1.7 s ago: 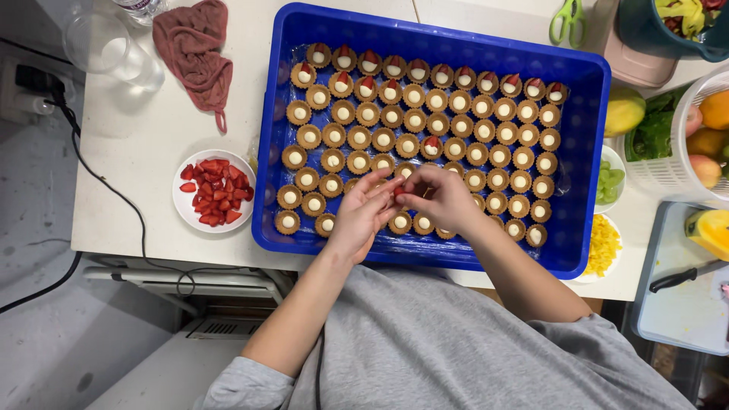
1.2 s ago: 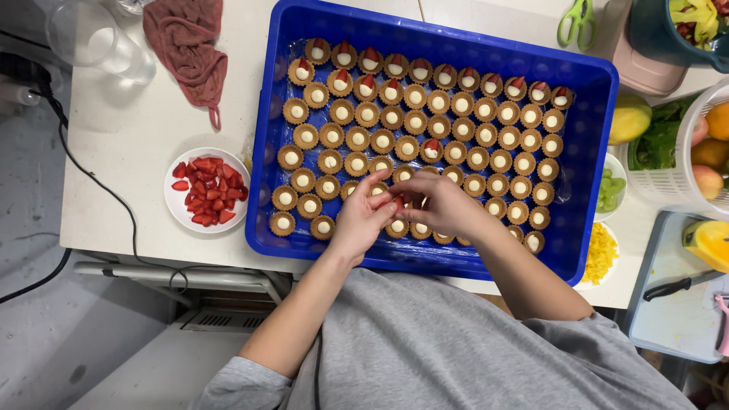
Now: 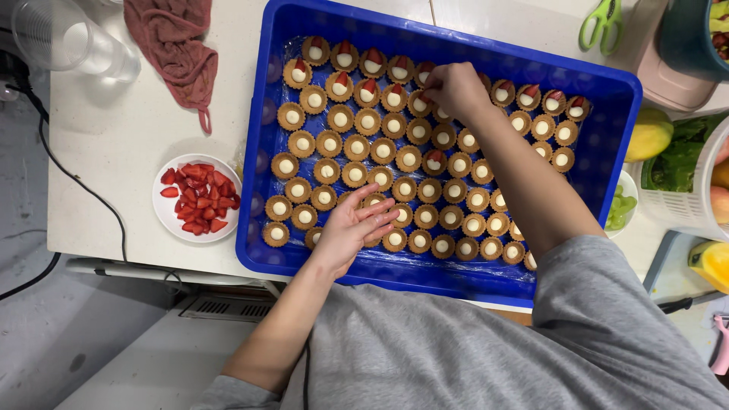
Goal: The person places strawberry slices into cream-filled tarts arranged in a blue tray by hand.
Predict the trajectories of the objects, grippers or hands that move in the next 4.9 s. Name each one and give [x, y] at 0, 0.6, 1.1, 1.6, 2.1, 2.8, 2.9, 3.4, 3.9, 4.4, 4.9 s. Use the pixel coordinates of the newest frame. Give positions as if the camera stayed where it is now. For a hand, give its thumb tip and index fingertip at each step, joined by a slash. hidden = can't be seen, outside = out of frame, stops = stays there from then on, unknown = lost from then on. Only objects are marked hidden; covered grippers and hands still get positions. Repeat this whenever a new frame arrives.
red strawberry slice: hidden [379, 203] [400, 213] [413, 206] [416, 204] [424, 209] [423, 210] [457, 112] [447, 99] [452, 101] [445, 100]
left hand: [381, 215]/[378, 186] [348, 176]/[374, 165] [366, 183]/[385, 168] [405, 204]/[409, 196] [406, 206]/[398, 193] [412, 207]/[409, 197] [412, 207]/[408, 198] [384, 196]/[382, 188] [373, 196]/[373, 188] [340, 193]/[343, 185] [220, 177]/[192, 161]
right hand: [429, 94]/[428, 85] [413, 153]/[412, 143] [403, 217]/[400, 204] [417, 202]/[415, 200] [417, 209]/[410, 200] [422, 213]/[417, 201] [422, 216]/[415, 202] [457, 116]/[455, 109] [449, 102]/[449, 95] [456, 100]/[451, 88] [418, 159]/[415, 153]

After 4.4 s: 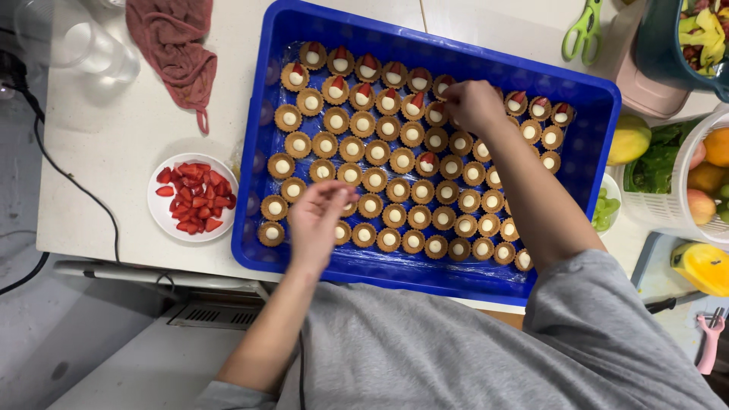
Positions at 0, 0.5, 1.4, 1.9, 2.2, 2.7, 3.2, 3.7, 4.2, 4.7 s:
handful of strawberry slices: hidden [189, 173] [181, 190] [345, 188] [377, 190] [391, 194] [397, 198] [411, 216] [417, 225] [415, 224]
left hand: [337, 190]/[340, 183] [218, 177]/[190, 161] [144, 180]/[166, 175] [311, 173]/[345, 165] [360, 173]/[389, 166] [379, 179]/[403, 175] [384, 181]/[407, 179] [414, 190]/[424, 189] [427, 198]/[433, 199] [425, 199]/[432, 200]
right hand: [448, 106]/[443, 94] [412, 161]/[409, 155] [386, 177]/[381, 171] [371, 205]/[366, 187] [392, 208]/[389, 194] [400, 216]/[396, 201] [410, 209]/[412, 199] [444, 192]/[439, 190] [441, 196]/[434, 191] [440, 206]/[436, 195]

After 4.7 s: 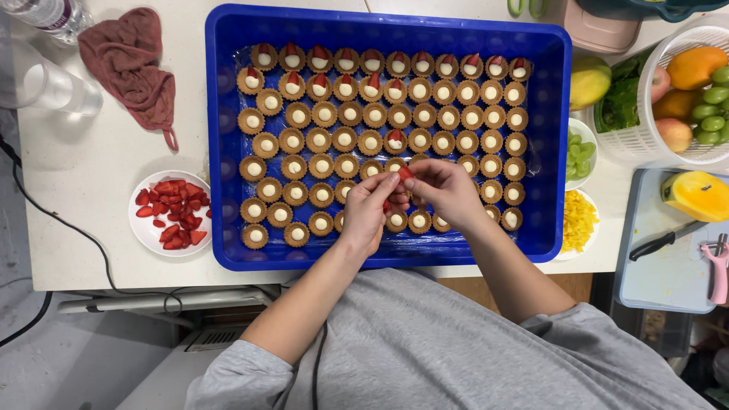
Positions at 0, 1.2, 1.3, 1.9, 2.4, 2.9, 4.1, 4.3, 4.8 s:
handful of strawberry slices: [387, 204] [361, 209] [361, 208] [372, 178] [374, 183] [381, 181] [368, 198] [367, 198] [380, 184]
red strawberry slice: [404, 174] [421, 83] [421, 82] [419, 77] stops
red strawberry slice: hidden hidden hidden hidden hidden [400, 172] [446, 84] [446, 86] [445, 80]
left hand: [393, 177]/[401, 177] [365, 181]/[373, 182] [365, 181]/[373, 182] [351, 157]/[380, 150] [362, 164]/[377, 151] [386, 172]/[390, 163] [371, 177]/[376, 171] [368, 175]/[376, 169] [353, 157]/[390, 152]
right hand: [409, 182]/[405, 171] [424, 82]/[424, 74] [424, 82]/[424, 75] [386, 170]/[382, 156] [389, 183]/[390, 174] [408, 179]/[404, 165] [450, 83]/[444, 66] [450, 82]/[444, 69] [394, 174]/[392, 159]

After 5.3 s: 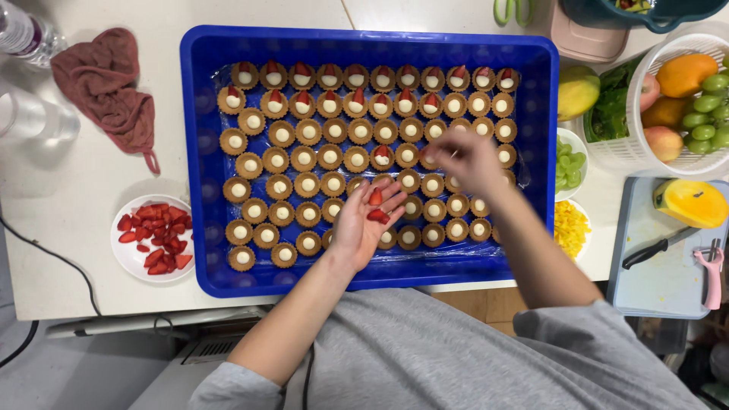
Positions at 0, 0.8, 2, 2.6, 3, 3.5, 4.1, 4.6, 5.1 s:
handful of strawberry slices: [377, 208] [371, 213] [397, 224] [392, 228] [395, 233] [399, 231] [400, 206] [393, 206] [373, 209]
red strawberry slice: [427, 156] [460, 99] [459, 90] stops
red strawberry slice: [376, 197] [370, 203] [407, 208] [512, 187] [561, 210] hidden hidden hidden hidden
red strawberry slice: hidden hidden hidden hidden hidden hidden [410, 211] [411, 208] [493, 94]
left hand: [364, 183]/[389, 181] [359, 190]/[384, 188] [385, 187]/[414, 185] [380, 190]/[407, 190] [384, 193]/[413, 197] [388, 190]/[417, 195] [366, 168]/[404, 156] [370, 169]/[403, 163] [348, 174]/[383, 171]
right hand: [428, 156]/[428, 151] [465, 99]/[465, 91] [409, 215]/[410, 198] [513, 193]/[516, 185] [564, 214]/[568, 207] [697, 32]/[715, 22] [406, 224]/[406, 200] [416, 211]/[412, 201] [496, 96]/[496, 90]

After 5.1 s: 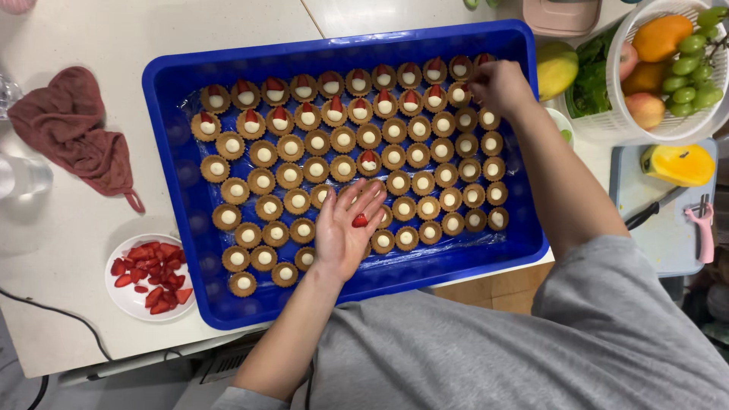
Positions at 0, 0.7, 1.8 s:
red strawberry slice: [468, 87] [462, 86] [444, 91]
left hand: [329, 189]/[365, 180] [331, 186]/[367, 179] [337, 175]/[374, 163]
right hand: [471, 88]/[470, 82] [465, 86]/[464, 80] [401, 182]/[395, 172]

